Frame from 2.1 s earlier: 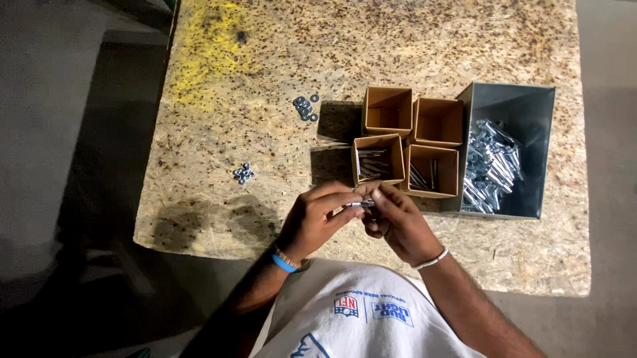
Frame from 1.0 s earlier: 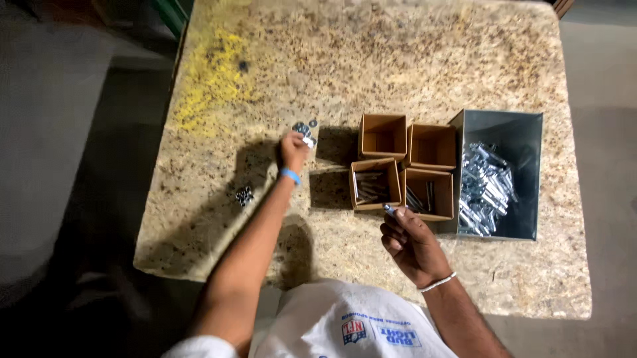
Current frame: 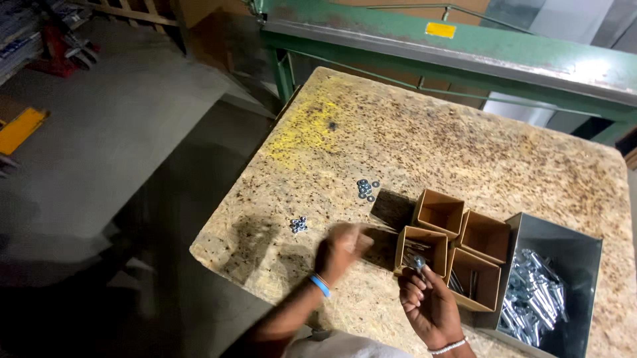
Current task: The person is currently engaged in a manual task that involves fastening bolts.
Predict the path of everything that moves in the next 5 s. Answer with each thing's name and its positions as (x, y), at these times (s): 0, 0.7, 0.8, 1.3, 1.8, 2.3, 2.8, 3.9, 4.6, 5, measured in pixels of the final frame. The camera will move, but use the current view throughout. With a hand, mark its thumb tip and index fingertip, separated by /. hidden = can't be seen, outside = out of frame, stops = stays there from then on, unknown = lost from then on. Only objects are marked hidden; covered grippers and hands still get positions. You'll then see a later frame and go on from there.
silver sleeve anchor bolt: (421, 271) (430, 275) (430, 275) (435, 274) (435, 273) (435, 279) (432, 276) (445, 290) (455, 286) (527, 313)
flat metal washer: (419, 263) (427, 268) (427, 267) (432, 267) (431, 269) (428, 275) (426, 273) (432, 281) (447, 277) hidden
small hex nut: hidden hidden hidden (313, 208) (433, 268) (432, 274) (429, 272) (428, 279) (444, 274) hidden
left hand: (364, 240)/(369, 225) (297, 229)/(295, 227) (298, 229)/(295, 228) (314, 210)/(312, 206) (432, 274)/(439, 260) (430, 278)/(439, 266) (422, 273)/(433, 265) (431, 280)/(422, 282) (429, 283)/(425, 276) (415, 280)/(414, 268)
right hand: (424, 270)/(427, 278) (434, 274)/(438, 289) (435, 274)/(437, 289) (440, 273)/(439, 284) (441, 278)/(441, 286) (438, 279)/(435, 286) (437, 279)/(435, 285) (446, 294)/(442, 292) (461, 295)/(455, 292) (514, 308)/(519, 302)

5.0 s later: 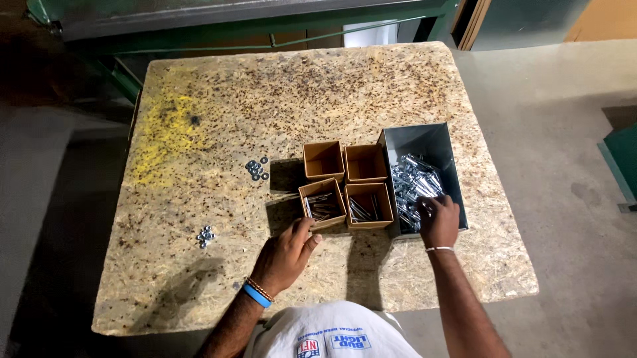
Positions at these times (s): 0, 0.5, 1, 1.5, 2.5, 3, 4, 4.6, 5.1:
silver threaded bolt: hidden hidden hidden (404, 218) (324, 217) (304, 229) (335, 220) (310, 226) (304, 236)
silver metal sleeve: hidden hidden hidden hidden (285, 225) (301, 230) (335, 220) (310, 227) (305, 237)
flat metal washer: hidden hidden hidden hidden hidden hidden (264, 178) (299, 222) (300, 232)
left hand: (319, 236)/(317, 225) (312, 239)/(309, 237) (323, 209)/(320, 210) (330, 205)/(329, 210) (299, 227)/(299, 216) (306, 232)/(305, 217) (265, 185)/(266, 182) (295, 230)/(297, 208) (228, 239)/(232, 232)
right hand: (417, 207)/(417, 201) (364, 209)/(362, 208) (372, 201)/(371, 204) (402, 215)/(394, 204) (329, 213)/(332, 216) (310, 224)/(308, 226) (340, 220)/(342, 227) (314, 226)/(316, 235) (308, 233)/(310, 241)

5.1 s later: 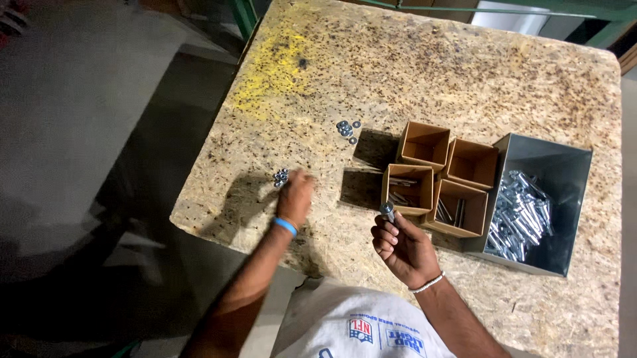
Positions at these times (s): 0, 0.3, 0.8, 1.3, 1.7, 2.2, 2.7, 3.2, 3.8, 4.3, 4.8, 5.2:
silver threaded bolt: (389, 214) (400, 219) (413, 225) (413, 229) (418, 228) (419, 226) (418, 231) (416, 227) (422, 229) (426, 253) (548, 222) hidden
silver metal sleeve: (390, 215) (401, 221) (414, 225) (412, 229) (414, 225) (418, 225) (418, 231) (417, 228) (421, 229) (424, 251) hidden hidden
flat metal washer: (386, 208) (398, 213) (408, 220) (402, 226) (403, 221) (409, 220) (409, 221) (408, 223) (410, 223) (416, 243) hidden hidden
small hex nut: hidden hidden (363, 199) (401, 224) (402, 219) (409, 218) (416, 227) (405, 222) (412, 222) (413, 241) hidden hidden
left hand: (305, 188)/(311, 182) (283, 180)/(285, 181) (362, 206)/(364, 198) (396, 225)/(406, 216) (398, 222)/(408, 213) (410, 222)/(421, 214) (413, 230)/(424, 229) (417, 235)/(429, 209) (416, 220)/(402, 225) (420, 240)/(413, 242) (404, 241)/(407, 225) (392, 234)/(392, 222)
right hand: (395, 213)/(394, 221) (406, 219)/(405, 228) (421, 227)/(420, 229) (424, 231)/(423, 233) (424, 227)/(422, 229) (427, 226)/(424, 227) (427, 231)/(422, 235) (427, 228)/(424, 234) (429, 232)/(428, 234) (427, 246)/(423, 268) (547, 213)/(552, 212) (541, 220)/(550, 211)

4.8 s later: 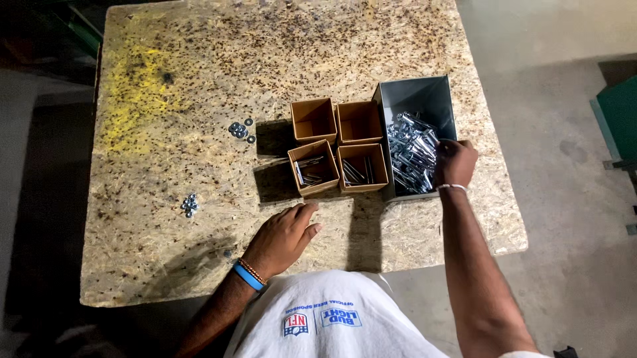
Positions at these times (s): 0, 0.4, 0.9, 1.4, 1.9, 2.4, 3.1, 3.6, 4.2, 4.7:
silver threaded bolt: hidden hidden hidden hidden (384, 162) (398, 184) (384, 178) (374, 178) (318, 185) (306, 189)
silver metal sleeve: hidden hidden hidden hidden hidden hidden hidden (321, 170) (278, 188) (281, 193)
left hand: (317, 224)/(317, 207) (304, 222)/(303, 209) (301, 223)/(299, 213) (299, 208)/(298, 202) (316, 175)/(315, 177) (324, 176)/(319, 175) (316, 167)/(318, 168) (317, 172)/(318, 164) (282, 189)/(286, 181) (285, 195)/(289, 185)
right hand: (435, 142)/(438, 140) (433, 150)/(436, 140) (359, 164)/(359, 168) (357, 161)/(359, 165) (380, 174)/(382, 175) (402, 190)/(400, 188) (390, 186)/(385, 183) (386, 185)/(379, 182) (329, 177)/(328, 181) (315, 180)/(315, 184)

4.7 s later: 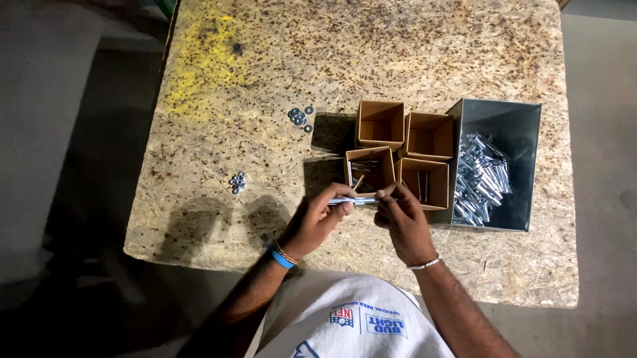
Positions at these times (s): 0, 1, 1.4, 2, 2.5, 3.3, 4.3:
silver threaded bolt: (368, 200) (374, 199) (364, 194) (352, 205) (358, 212) (365, 222) (371, 219)
silver metal sleeve: (345, 201) (374, 199) (364, 194) (352, 206) (360, 214) (366, 222) (370, 219)
flat metal washer: (308, 128) (312, 129) (357, 187) (347, 202) (353, 211) (356, 223) (361, 220)
left hand: (349, 204)/(355, 194) (314, 133)/(310, 131) (354, 185)/(361, 179) (334, 221)/(335, 211) (240, 190)/(235, 189) (350, 231)/(349, 223) (360, 225)/(360, 217)
right hand: (380, 193)/(378, 198) (380, 199)/(371, 199) (370, 194)/(365, 199) (358, 210)/(352, 212) (364, 213)/(357, 215) (375, 219)/(369, 225) (382, 218)/(374, 216)

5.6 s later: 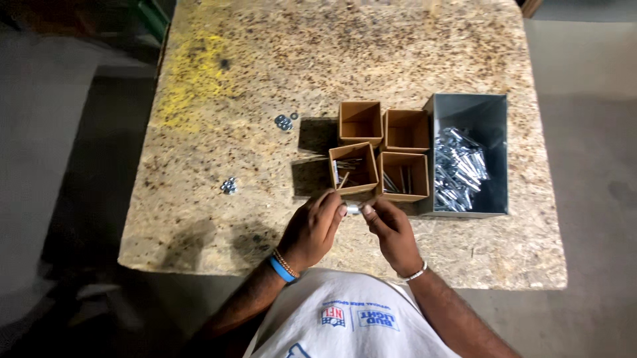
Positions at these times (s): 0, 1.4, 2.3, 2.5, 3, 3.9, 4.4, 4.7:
silver threaded bolt: hidden hidden hidden hidden (448, 172) (354, 188) (331, 186) (344, 179)
silver metal sleeve: hidden hidden hidden hidden hidden (314, 191) (330, 185) (344, 179)
left hand: (344, 207)/(341, 213) (327, 214)/(322, 215) (356, 167)/(357, 170) (355, 166)/(357, 169) (351, 169)/(351, 174) (332, 192)/(330, 179) (322, 153)/(317, 145) (294, 122)/(291, 121)
right hand: (365, 207)/(362, 214) (395, 175)/(395, 178) (399, 170)/(399, 175) (401, 175)/(401, 178) (451, 169)/(453, 167) (358, 187)/(358, 187) (340, 184)/(335, 186) (351, 180)/(350, 181)

